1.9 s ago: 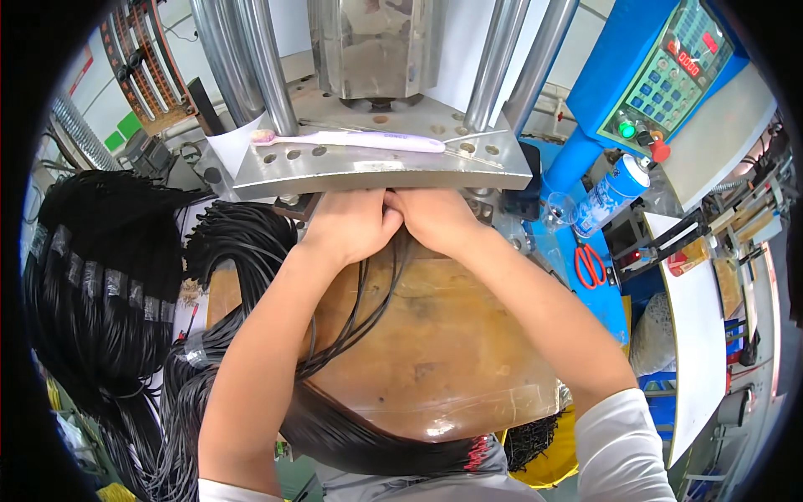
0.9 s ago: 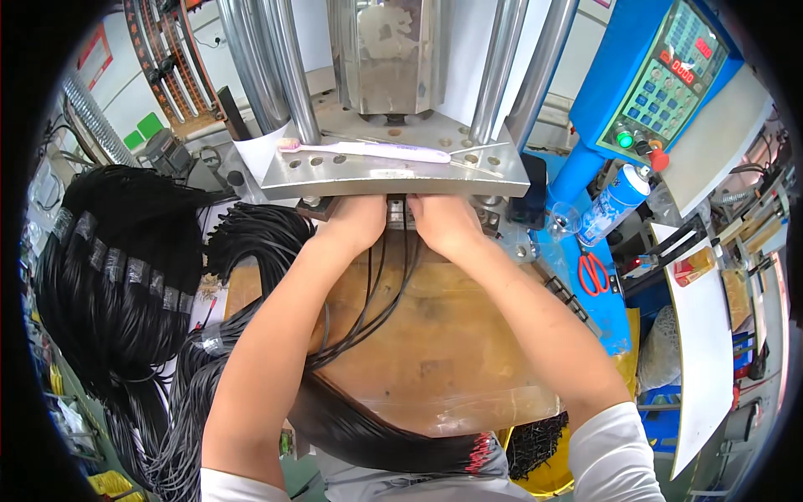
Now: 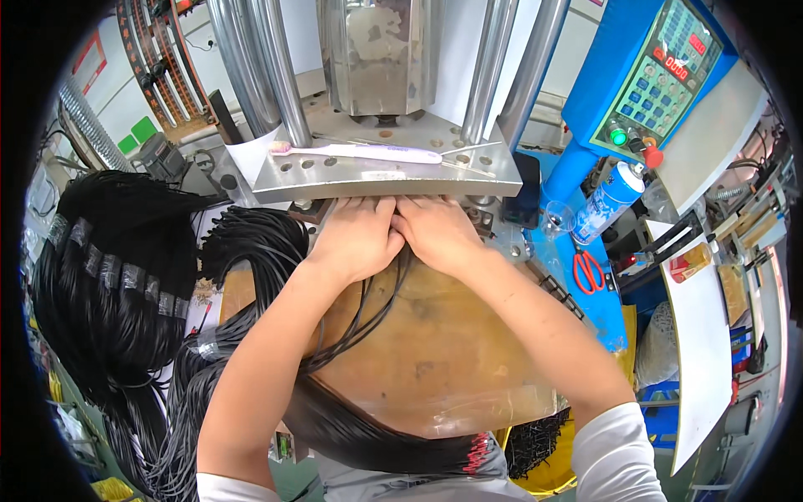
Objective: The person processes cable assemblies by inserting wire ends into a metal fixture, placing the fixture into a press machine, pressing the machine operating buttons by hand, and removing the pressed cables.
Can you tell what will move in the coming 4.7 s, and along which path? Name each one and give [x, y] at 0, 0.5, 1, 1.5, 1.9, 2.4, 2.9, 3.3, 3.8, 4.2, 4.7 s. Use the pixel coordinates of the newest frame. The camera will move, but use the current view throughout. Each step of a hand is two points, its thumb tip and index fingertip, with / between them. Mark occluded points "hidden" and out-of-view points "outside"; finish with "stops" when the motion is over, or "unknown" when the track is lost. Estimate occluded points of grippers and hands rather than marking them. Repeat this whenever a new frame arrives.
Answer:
taped bundle of black cables with molded ends: [206, 346] [206, 346] [206, 346] [206, 346] [206, 346] [213, 341] [199, 333] [159, 354] [60, 360] hidden hidden
black plastic runner scrap: [553, 291] [553, 291] [553, 291] [553, 291] [553, 291] [600, 286] hidden hidden hidden hidden hidden
left hand: [396, 227]/[391, 199] [392, 220]/[389, 195] [286, 430]/[300, 401] [284, 424]/[301, 401] [288, 448]/[285, 398] [243, 356]/[235, 330] [215, 356]/[198, 317] [168, 374]/[153, 347] unknown
right hand: [400, 217]/[404, 207] [404, 219]/[404, 197] [499, 425]/[482, 392] [507, 420]/[484, 392] [502, 410]/[509, 364] [598, 288]/[587, 293] [303, 447]/[290, 419] [283, 355]/[293, 341] [304, 300]/[297, 275] [295, 291]/[296, 263] [385, 384]/[382, 381]

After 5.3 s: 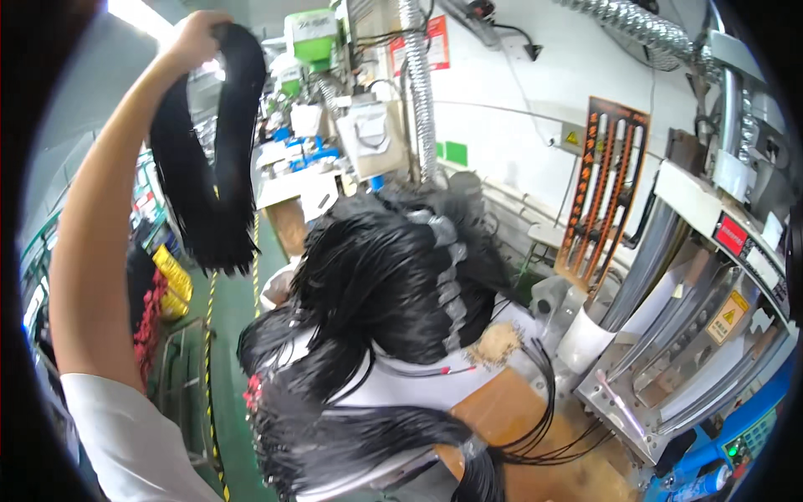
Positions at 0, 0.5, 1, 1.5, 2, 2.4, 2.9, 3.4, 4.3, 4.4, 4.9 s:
taped bundle of black cables with molded ends: [220, 38] [412, 193] [429, 204] [421, 210] [435, 205] [435, 205] hidden hidden hidden hidden hidden
metal fixture bar: outside outside outside outside outside outside outside outside [617, 472] stops
bunch of four black cables: hidden hidden hidden hidden [504, 487] [522, 492] outside [592, 474] [590, 487] [591, 489] [585, 489]
left hand: [210, 55]/[236, 22] [408, 192]/[426, 179] [437, 212]/[439, 183] [447, 222]/[443, 199] [386, 444]/[386, 407] [446, 474]/[460, 420] outside [608, 463]/[604, 471] [604, 492]/[597, 494] [606, 490]/[600, 494] [604, 484]/[597, 489]
right hand: outside outside outside outside [497, 493]/[503, 483] [518, 488]/[518, 493] outside [642, 487]/[631, 486] [616, 484]/[621, 469] [616, 485]/[620, 470] [624, 483]/[623, 468]

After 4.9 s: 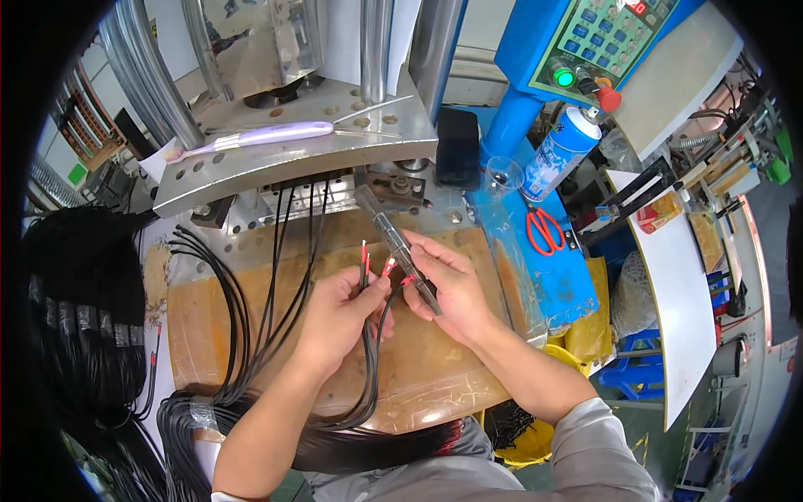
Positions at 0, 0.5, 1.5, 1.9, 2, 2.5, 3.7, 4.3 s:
metal fixture bar: [398, 250] [383, 257] [380, 262] [390, 253] [392, 253] [390, 268] [427, 337] [427, 337]
bunch of four black cables: [294, 260] [294, 260] [294, 260] [294, 260] [294, 260] [294, 260] [306, 240] [354, 318]
bunch of four black cables: [371, 314] [370, 320] [366, 325] [375, 327] [376, 326] [377, 341] [423, 380] [423, 380]
left hand: [391, 280]/[392, 293] [388, 290]/[387, 305] [372, 272]/[373, 285] [359, 256]/[378, 276] [361, 256]/[381, 277] [374, 274]/[381, 288] [301, 218]/[297, 213] [358, 292]/[375, 307]
right hand: [421, 249]/[399, 234] [408, 265]/[388, 245] [403, 269]/[385, 249] [402, 269]/[392, 252] [398, 272]/[394, 257] [392, 288]/[391, 275] [401, 109]/[385, 103] [396, 235]/[408, 244]

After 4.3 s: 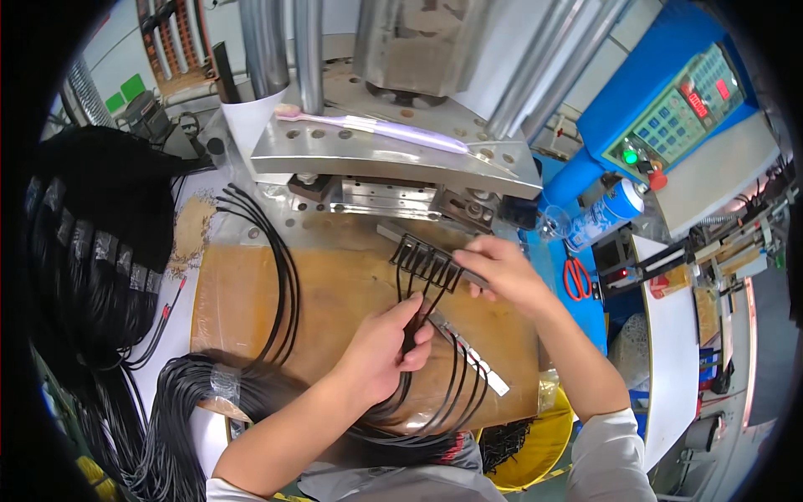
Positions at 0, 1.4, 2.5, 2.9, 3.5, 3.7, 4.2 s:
metal fixture bar: [433, 254] [551, 303] stops
metal fixture bar: [467, 353] [441, 275] hidden hidden hidden hidden hidden
bunch of four black cables: [412, 320] [272, 273] hidden hidden hidden hidden hidden
bunch of four black cables: [462, 389] [455, 327] [390, 254] [375, 270] [377, 253] stops
black plastic runner scrap: [424, 265] [544, 310] stops
left hand: [421, 296]/[434, 313] [480, 348]/[459, 289] [418, 220]/[402, 172] [409, 215]/[395, 176] [372, 198]/[365, 184] [366, 201]/[363, 194] [382, 191]/[382, 169]
right hand: [459, 252]/[464, 263] [490, 275]/[479, 271] [431, 160]/[426, 146] [407, 199]/[407, 192] [412, 194]/[418, 194] [409, 195]/[410, 190] [418, 188]/[417, 179]

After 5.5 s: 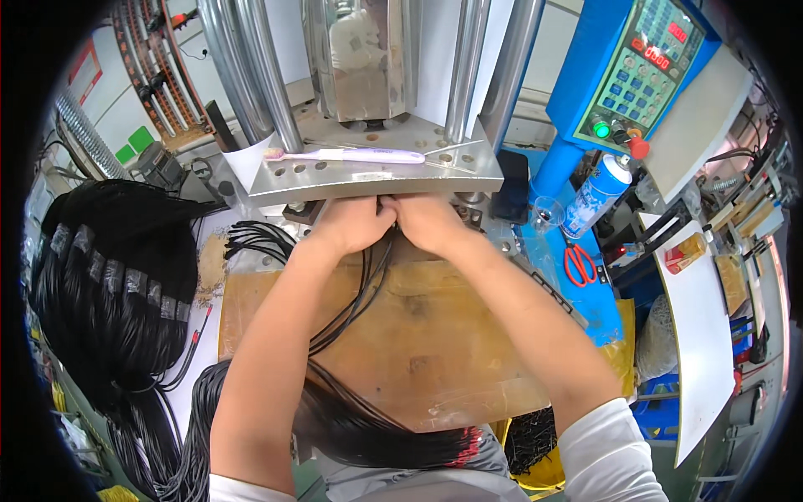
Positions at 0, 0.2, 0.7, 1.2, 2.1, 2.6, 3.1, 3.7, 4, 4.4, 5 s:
taped bundle of black cables with red tips: [314, 412] [314, 412] [314, 412] [314, 412] [276, 365] [286, 357] [281, 356] [273, 354] stops
bunch of four black cables: [374, 266] [394, 258] stops
bunch of four black cables: hidden hidden hidden hidden hidden hidden hidden hidden hidden [358, 356] [453, 405]
left hand: [388, 207]/[382, 190] [373, 331]/[363, 291] [288, 426]/[303, 399] [299, 413]/[319, 390] [231, 422]/[200, 394] [241, 392]/[200, 353] [90, 334]/[172, 258] unknown
right hand: [394, 207]/[394, 192] [441, 326]/[435, 290] [498, 410]/[474, 382] [498, 408]/[476, 373] [422, 462]/[414, 423] [447, 456]/[451, 418] [374, 365]/[386, 337] [365, 373]/[380, 367] [350, 356]/[376, 358] [338, 370]/[355, 368] [477, 439]/[468, 434]

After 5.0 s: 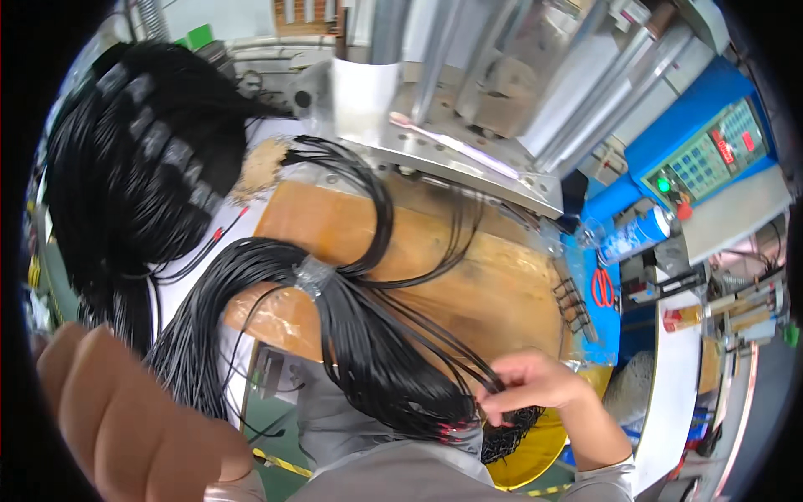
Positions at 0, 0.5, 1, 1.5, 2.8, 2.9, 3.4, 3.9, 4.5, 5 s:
metal fixture bar: [578, 302] [565, 293] [558, 281] [519, 264] [502, 247] [498, 244] [500, 250] [494, 249] [508, 257] [495, 258]
bunch of four black cables: [477, 370] [514, 406] [477, 267] [479, 276] [474, 287] [470, 289] [468, 294] [465, 298] [476, 306] [466, 317]
black plastic runner scrap: [568, 306] [558, 288] hidden hidden hidden hidden hidden hidden hidden hidden
right hand: [493, 408]/[483, 401] [565, 303]/[572, 289] [560, 302]/[576, 296] [536, 248]/[521, 237] [525, 253]/[505, 237] [519, 254]/[499, 239] [519, 256]/[503, 240] [510, 261]/[497, 245] [514, 259]/[507, 254] [493, 272]/[495, 264]

